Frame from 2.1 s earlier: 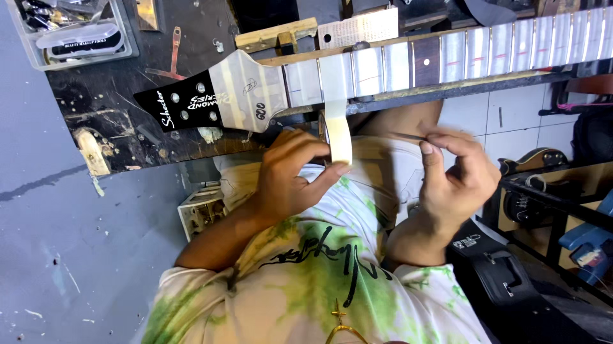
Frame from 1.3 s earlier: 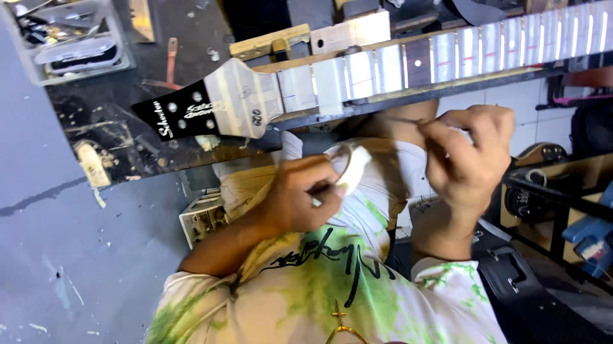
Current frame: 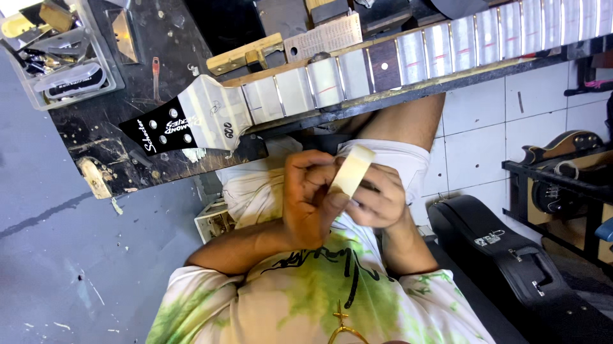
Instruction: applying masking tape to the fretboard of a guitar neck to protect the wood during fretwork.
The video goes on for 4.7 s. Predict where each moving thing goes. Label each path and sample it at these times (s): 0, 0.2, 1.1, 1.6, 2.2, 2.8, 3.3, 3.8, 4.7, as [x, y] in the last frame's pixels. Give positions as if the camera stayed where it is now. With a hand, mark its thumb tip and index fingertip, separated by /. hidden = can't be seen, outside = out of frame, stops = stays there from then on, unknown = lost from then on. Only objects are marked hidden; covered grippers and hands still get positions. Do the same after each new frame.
roll of masking tape: [351, 174] [362, 163] [387, 139] [390, 137] [387, 137] [382, 136] [389, 130] [389, 130] [408, 165]
thin cutter blade: hidden hidden hidden hidden hidden hidden hidden [409, 92] [403, 106]
left hand: [345, 196]/[328, 160] [363, 190]/[340, 119] [390, 15]/[364, 30] [393, 15]/[366, 30] [390, 16]/[365, 31] [386, 19]/[362, 32] [395, 37]/[373, 27] [358, 141]/[349, 143] [406, 191]/[396, 194]
right hand: [344, 201]/[344, 194] [367, 190]/[360, 197] [380, 171]/[388, 159] [387, 173]/[387, 161] [391, 172]/[385, 161] [386, 169]/[384, 157] [426, 144]/[417, 127] [435, 97]/[434, 94] [428, 115]/[431, 105]

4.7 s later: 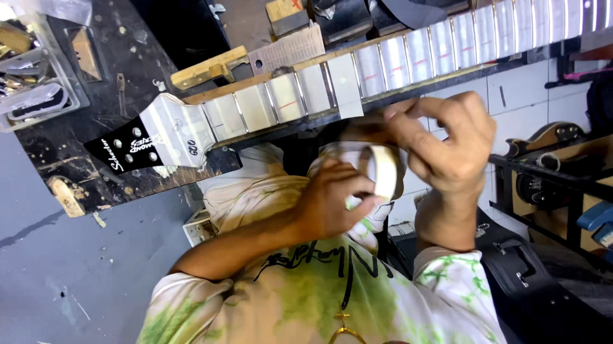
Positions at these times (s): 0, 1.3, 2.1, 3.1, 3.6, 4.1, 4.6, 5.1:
roll of masking tape: [379, 174] [331, 173] [354, 172] [361, 146] [359, 148] [361, 149] [359, 149] [357, 152]
left hand: [380, 199]/[371, 201] [331, 200]/[323, 202] [346, 185]/[330, 161] [342, 28]/[321, 41] [340, 33]/[323, 42] [338, 34]/[322, 45] stops
right hand: [396, 124]/[398, 114] [338, 110]/[356, 61] [372, 193]/[361, 185] [362, 179]/[364, 165] [361, 180]/[361, 167] [360, 181]/[360, 167] [358, 180]/[359, 169] [355, 182]/[361, 169]

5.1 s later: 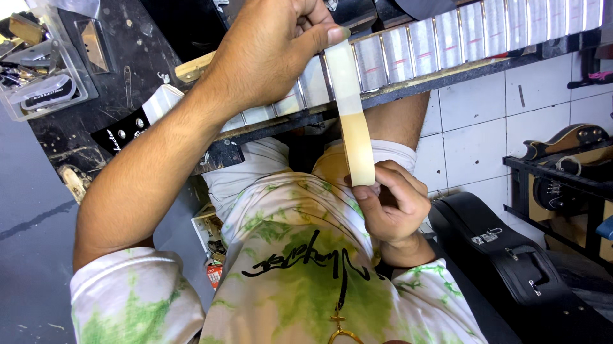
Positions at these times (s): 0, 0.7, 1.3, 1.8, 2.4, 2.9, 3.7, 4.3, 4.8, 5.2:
roll of masking tape: [358, 151] [357, 142] [357, 142] [360, 143] [365, 174] [350, 176] [316, 174] [332, 193] [322, 197] [340, 163]
thin cutter blade: hidden hidden [382, 97] [359, 112] [374, 102] hidden hidden hidden hidden hidden
left hand: [340, 31]/[323, 46] [352, 40]/[315, 31] [364, 105]/[349, 80] [377, 170]/[351, 169] [380, 194]/[359, 191] [364, 198]/[335, 199] [340, 209]/[323, 205] [316, 190]/[321, 163] [310, 169]/[301, 171] [332, 54]/[301, 60]
right hand: [357, 182]/[363, 169] [393, 164]/[385, 142] [403, 102]/[405, 102] [393, 113]/[374, 115] [390, 113]/[381, 99] [349, 91]/[365, 74] [361, 181]/[352, 164] [338, 204]/[341, 207] [332, 211]/[330, 200] [343, 206]/[336, 186]

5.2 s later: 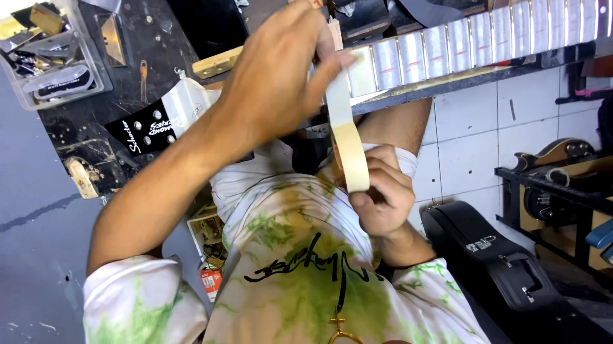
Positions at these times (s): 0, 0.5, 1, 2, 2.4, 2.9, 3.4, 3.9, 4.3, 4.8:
roll of masking tape: [351, 159] [348, 148] [347, 147] [346, 140] [346, 140] [348, 148] [360, 171] [340, 172] [324, 179] [293, 168]
thin cutter blade: hidden hidden hidden hidden [395, 111] [351, 121] [382, 102] [368, 102] [349, 121] [328, 144]
left hand: [350, 53]/[319, 57] [345, 34]/[315, 47] [343, 35]/[316, 47] [357, 70]/[331, 54] [348, 136]/[321, 119] [367, 171]/[348, 173] [373, 196]/[353, 198] [360, 196]/[340, 199] [350, 206]/[330, 205] [310, 202]/[308, 197]
right hand: [354, 200]/[344, 182] [357, 187]/[342, 176] [358, 186]/[342, 175] [383, 127]/[379, 113] [411, 107]/[411, 106] [382, 117]/[369, 124] [403, 102]/[398, 108] [385, 108]/[373, 106] [336, 102]/[346, 82] [339, 152]/[340, 138]

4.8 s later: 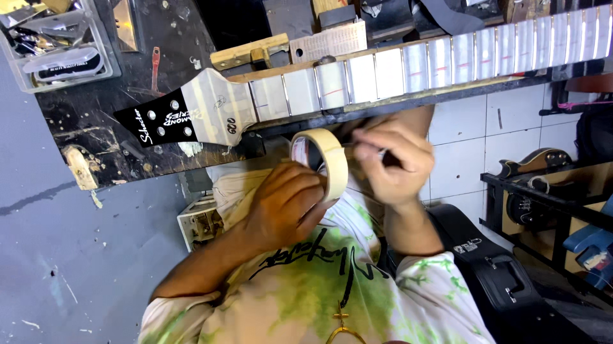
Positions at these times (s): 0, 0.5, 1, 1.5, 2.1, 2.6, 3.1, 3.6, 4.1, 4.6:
roll of masking tape: [319, 164] [246, 179] [158, 170] [147, 154] stops
thin cutter blade: [347, 142] [320, 141] [343, 116] [342, 112] [338, 115] [341, 112] [342, 120] [339, 115] stops
left hand: [330, 200]/[326, 195] [258, 203]/[258, 209] [194, 180]/[184, 179] [185, 170]/[170, 168] [264, 177]/[264, 180] [327, 105]/[337, 101] [329, 118]/[341, 110] [331, 114]/[343, 111] [331, 122]/[342, 114] [326, 120]/[337, 114]
right hand: [359, 152]/[358, 137] [339, 143]/[333, 145] [355, 133]/[355, 106] [362, 133]/[354, 104] [361, 118]/[348, 107] [361, 124]/[348, 107] [364, 132]/[352, 113] [358, 123]/[346, 108] [355, 122]/[345, 111] [343, 122]/[348, 110]

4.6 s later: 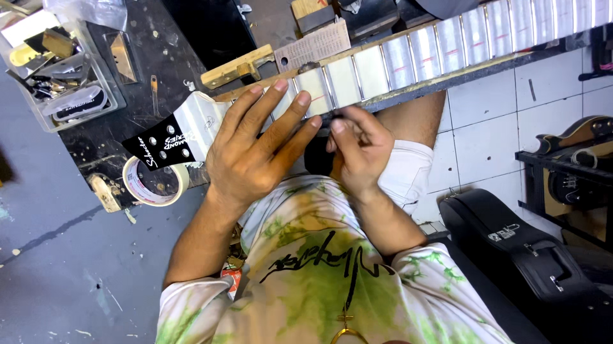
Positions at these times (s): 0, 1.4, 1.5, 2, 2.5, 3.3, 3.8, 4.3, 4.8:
thin cutter blade: [328, 117] [330, 125] [330, 126] [331, 122] [335, 121] [347, 126] hidden hidden hidden
masking tape strip with red mark: [314, 90] [314, 90] [314, 90] [320, 97] [312, 79] [309, 28] [347, 165] [341, 168] [334, 168]
left hand: [306, 126]/[317, 119] [308, 117]/[313, 121] [308, 118]/[314, 120] [317, 111]/[316, 112] [315, 71]/[297, 80] [292, 9]/[275, 27] [340, 182]/[334, 162] [313, 168]/[320, 168] [316, 170]/[320, 167]
right hand: [335, 123]/[338, 109] [337, 118]/[338, 124] [338, 120]/[339, 127] [356, 128]/[348, 121] [358, 127]/[353, 121] [366, 135]/[365, 125] [358, 148]/[360, 140] [352, 168]/[349, 146] [339, 166]/[350, 163]

